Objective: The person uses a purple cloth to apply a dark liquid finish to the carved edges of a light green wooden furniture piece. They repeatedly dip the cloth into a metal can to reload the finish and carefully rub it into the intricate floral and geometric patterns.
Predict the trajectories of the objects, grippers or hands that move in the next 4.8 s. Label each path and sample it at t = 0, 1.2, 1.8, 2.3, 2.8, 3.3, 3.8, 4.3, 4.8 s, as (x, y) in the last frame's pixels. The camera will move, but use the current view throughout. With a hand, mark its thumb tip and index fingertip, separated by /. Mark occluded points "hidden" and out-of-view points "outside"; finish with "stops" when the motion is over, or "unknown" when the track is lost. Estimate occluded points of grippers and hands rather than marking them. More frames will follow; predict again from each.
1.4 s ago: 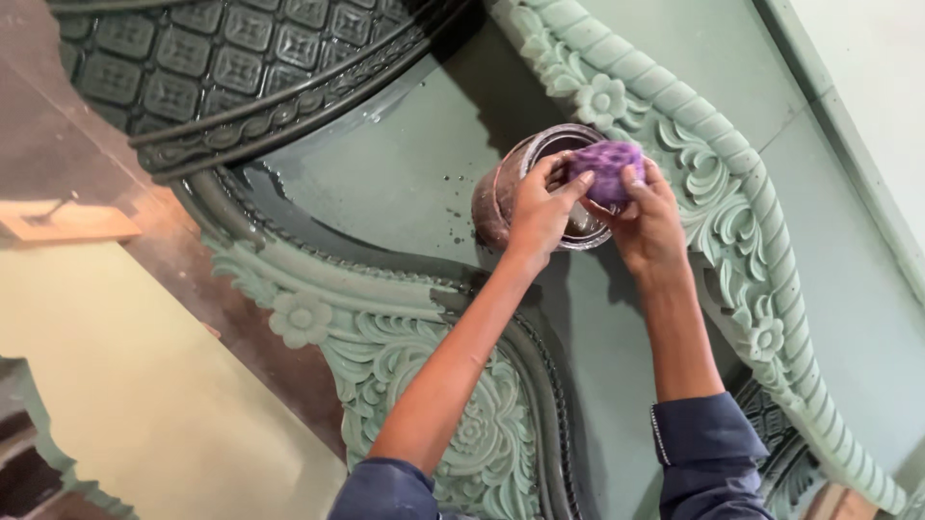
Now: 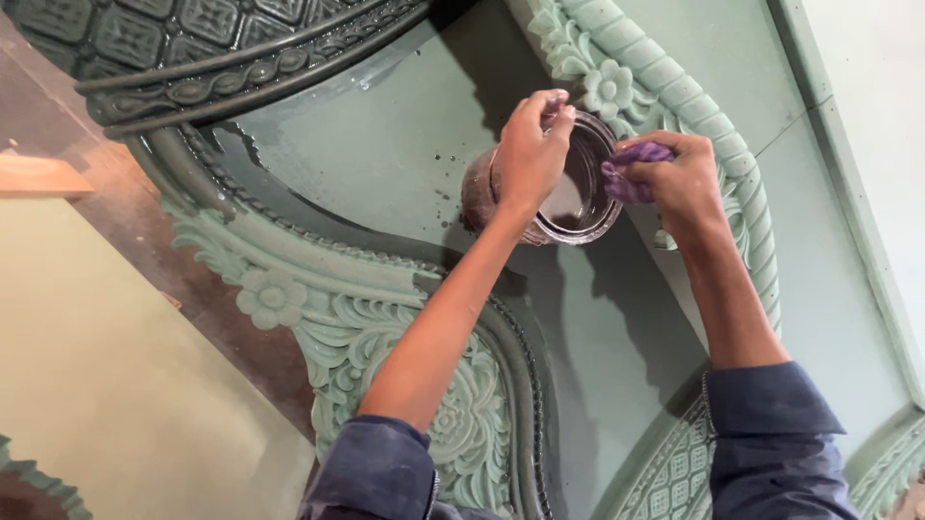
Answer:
purple cloth: (633, 170) (615, 136) (609, 148) (626, 125) (690, 105) (679, 116) (649, 134) (589, 191) (666, 211)
left hand: (578, 110)/(572, 100) (526, 103)/(539, 103) (573, 116)/(564, 106) (625, 137)/(599, 106) (673, 112)/(622, 61) (649, 126)/(648, 103) (611, 114)/(596, 101) (584, 102)/(569, 78) (585, 104)/(569, 82)
right hand: (625, 168)/(618, 152) (618, 130)/(607, 139) (614, 127)/(608, 110) (713, 110)/(671, 92) (714, 97)/(691, 81) (707, 121)/(705, 100) (628, 146)/(651, 108) (611, 200)/(591, 182) (660, 233)/(646, 195)

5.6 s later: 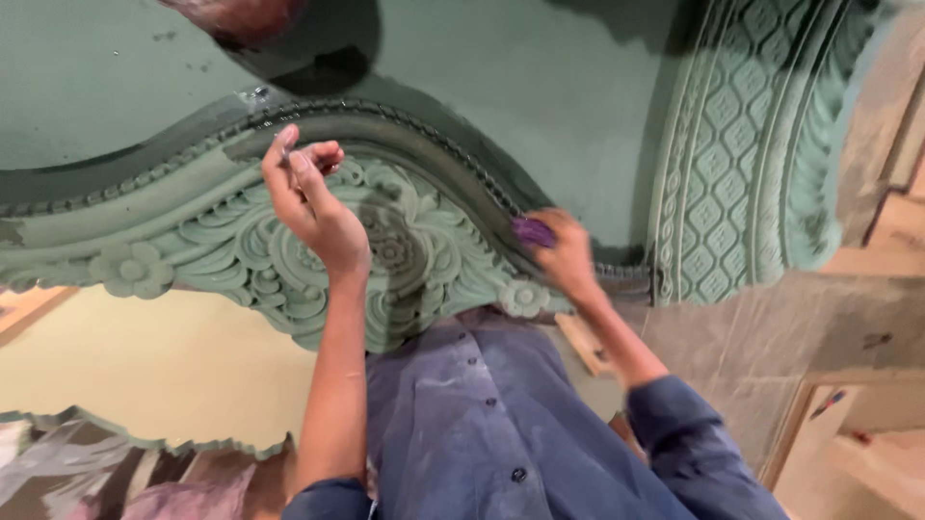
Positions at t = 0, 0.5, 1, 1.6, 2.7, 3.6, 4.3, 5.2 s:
purple cloth: (533, 231) (486, 208) (587, 288) (599, 283) (605, 262) (625, 296) (518, 240) (426, 148)
left hand: (297, 159)/(295, 130) (406, 215)/(406, 191) (440, 223)/(437, 199) (444, 244)/(441, 218) (437, 253)/(435, 227) (447, 253)/(444, 227) (446, 247)/(449, 224) (331, 254)/(334, 227)
right hand: (531, 242)/(534, 218) (494, 232)/(496, 202) (589, 302)/(593, 272) (589, 292)/(607, 278) (586, 267)/(605, 256) (614, 295)/(639, 282) (515, 248)/(528, 227) (435, 158)/(433, 125)

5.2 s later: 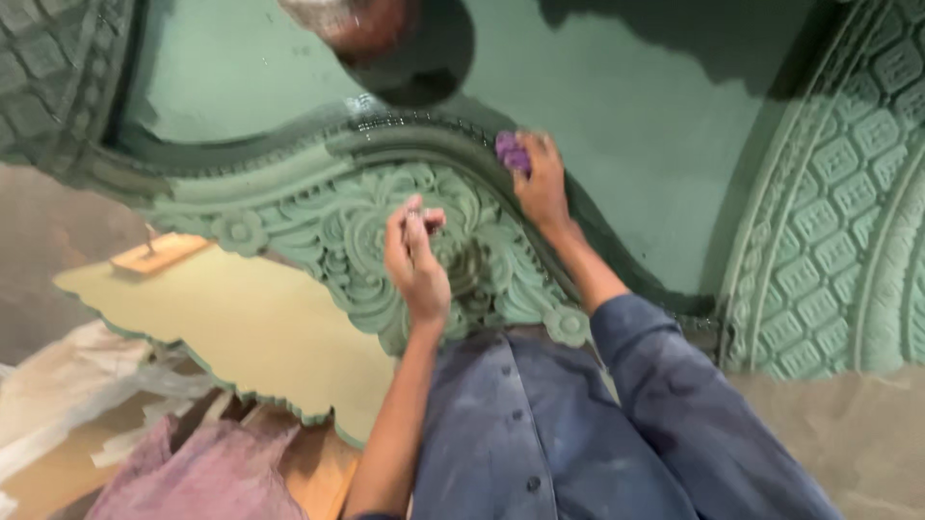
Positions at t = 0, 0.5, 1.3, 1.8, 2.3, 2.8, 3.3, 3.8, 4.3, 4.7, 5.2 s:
purple cloth: (512, 152) (534, 154) (483, 149) (490, 165) (412, 121) (331, 141) (310, 148) (303, 177) (292, 179) (342, 111) (295, 135)
left hand: (410, 220)/(418, 199) (430, 191)/(438, 174) (421, 173)/(431, 163) (374, 183)/(384, 171) (225, 222)/(238, 207) (237, 226)/(251, 211) (223, 233)/(235, 219) (214, 236)/(226, 222) stops
right hand: (518, 162)/(522, 131) (543, 183)/(538, 152) (495, 181)/(483, 152) (490, 184)/(479, 158) (410, 142)/(398, 111) (344, 161)/(326, 147) (332, 166)/(320, 156) (328, 186)/(302, 167) (312, 187)/(296, 165) (350, 122)/(331, 99) (322, 146)/(292, 124)

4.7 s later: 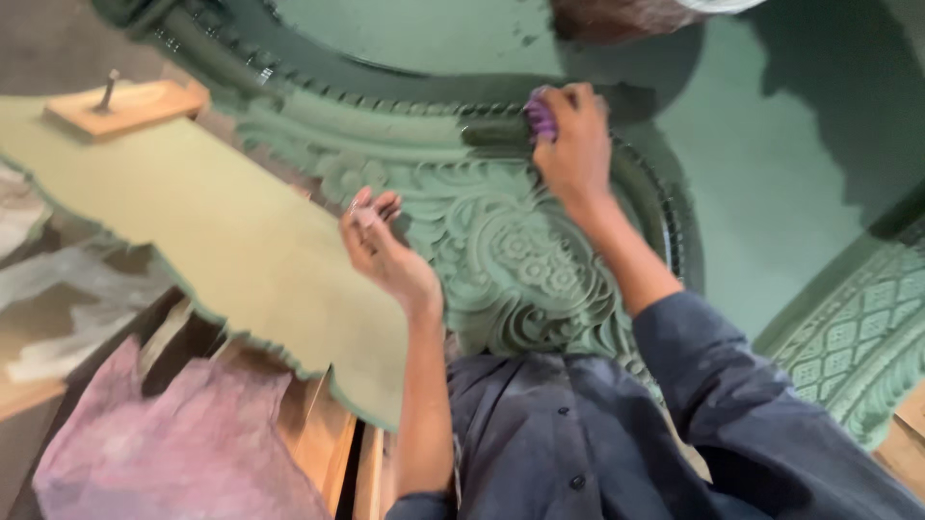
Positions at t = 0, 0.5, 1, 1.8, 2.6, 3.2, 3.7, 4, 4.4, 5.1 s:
purple cloth: (542, 114) (476, 115) (519, 103) (538, 123) (591, 136) (645, 181) (584, 147) (667, 274) (713, 329) (751, 346)
left hand: (362, 213)/(369, 193) (365, 211)/(372, 191) (372, 204)/(378, 185) (424, 193)/(438, 182) (473, 107)/(483, 116) (440, 134)/(443, 120) (502, 160)/(506, 143) (603, 227)/(601, 202) (699, 309)/(699, 279) (721, 343)/(737, 313)
right hand: (543, 129)/(538, 95) (497, 141)/(485, 106) (530, 125)/(535, 86) (548, 144)/(546, 110) (586, 171)/(593, 127) (622, 218)/(633, 181) (589, 200)/(600, 161) (664, 311)/(681, 282) (729, 330)/(747, 320) (746, 370)/(797, 353)

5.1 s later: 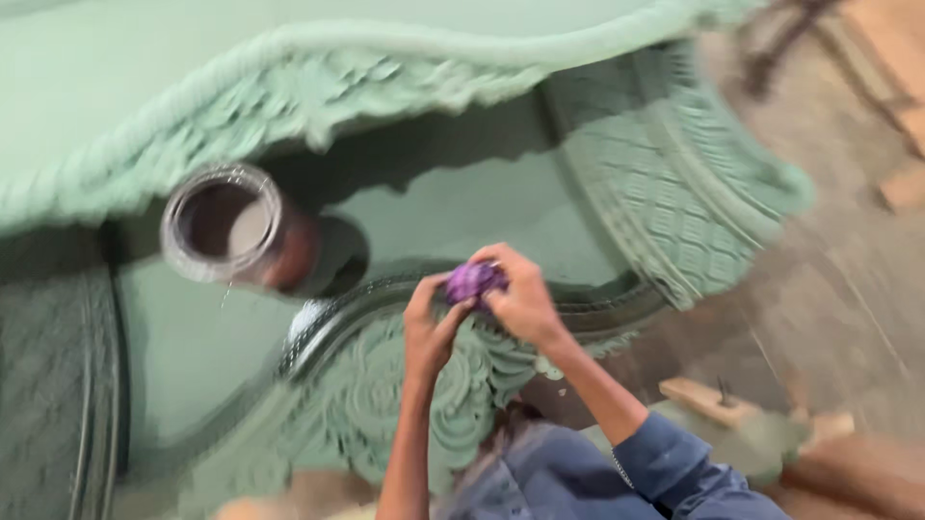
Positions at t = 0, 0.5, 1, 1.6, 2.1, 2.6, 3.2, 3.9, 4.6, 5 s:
purple cloth: (474, 283) (406, 291) (377, 306) (438, 234) (441, 257) (428, 248) (385, 239) (460, 251) (438, 245) (458, 275)
left hand: (466, 301)/(452, 283) (388, 298)/(384, 287) (352, 289)/(353, 291) (407, 238)/(399, 207) (432, 267)/(408, 265) (419, 258)/(408, 254) (402, 243)/(392, 234) (442, 255)/(431, 239) (428, 254)/(417, 239) (440, 269)/(426, 242)
right hand: (494, 290)/(480, 261) (415, 301)/(424, 294) (388, 301)/(400, 297) (445, 237)/(450, 219) (464, 237)/(453, 220) (437, 242)/(428, 238) (452, 245)/(445, 230) (493, 246)/(488, 228) (488, 255)/(487, 230) (487, 242)/(474, 248)

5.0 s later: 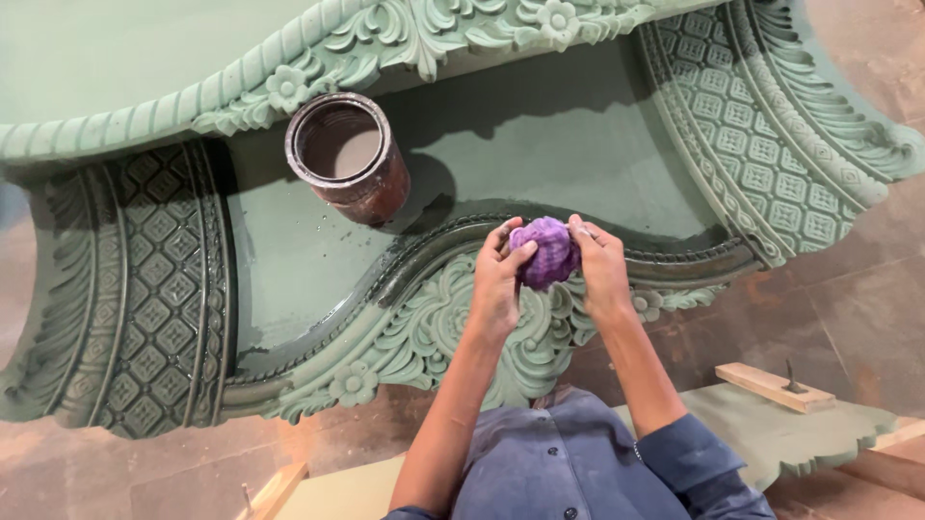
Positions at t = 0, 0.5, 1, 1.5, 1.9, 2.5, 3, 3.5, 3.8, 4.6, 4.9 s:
purple cloth: (545, 251) (539, 247) (525, 237) (460, 172) (357, 148) (413, 156) (443, 151) (437, 146) (447, 116) (444, 98) (448, 149)
left hand: (529, 243)/(516, 218) (527, 244)/(515, 228) (518, 224)/(511, 221) (436, 211)/(442, 208) (367, 259)/(376, 252) (378, 255)/(390, 247) (389, 258)/(402, 253) (384, 257)/(396, 250) (387, 251)/(398, 246) (355, 292)/(367, 286) (316, 329)/(329, 322)
right hand: (577, 220)/(562, 226) (550, 237)/(558, 212) (532, 218)/(525, 204) (460, 161)/(459, 138) (354, 141)/(345, 130) (410, 156)/(398, 140) (439, 164)/(430, 139) (440, 159)/(422, 133) (443, 123)/(436, 97) (446, 101)/(432, 82) (446, 160)/(445, 137)

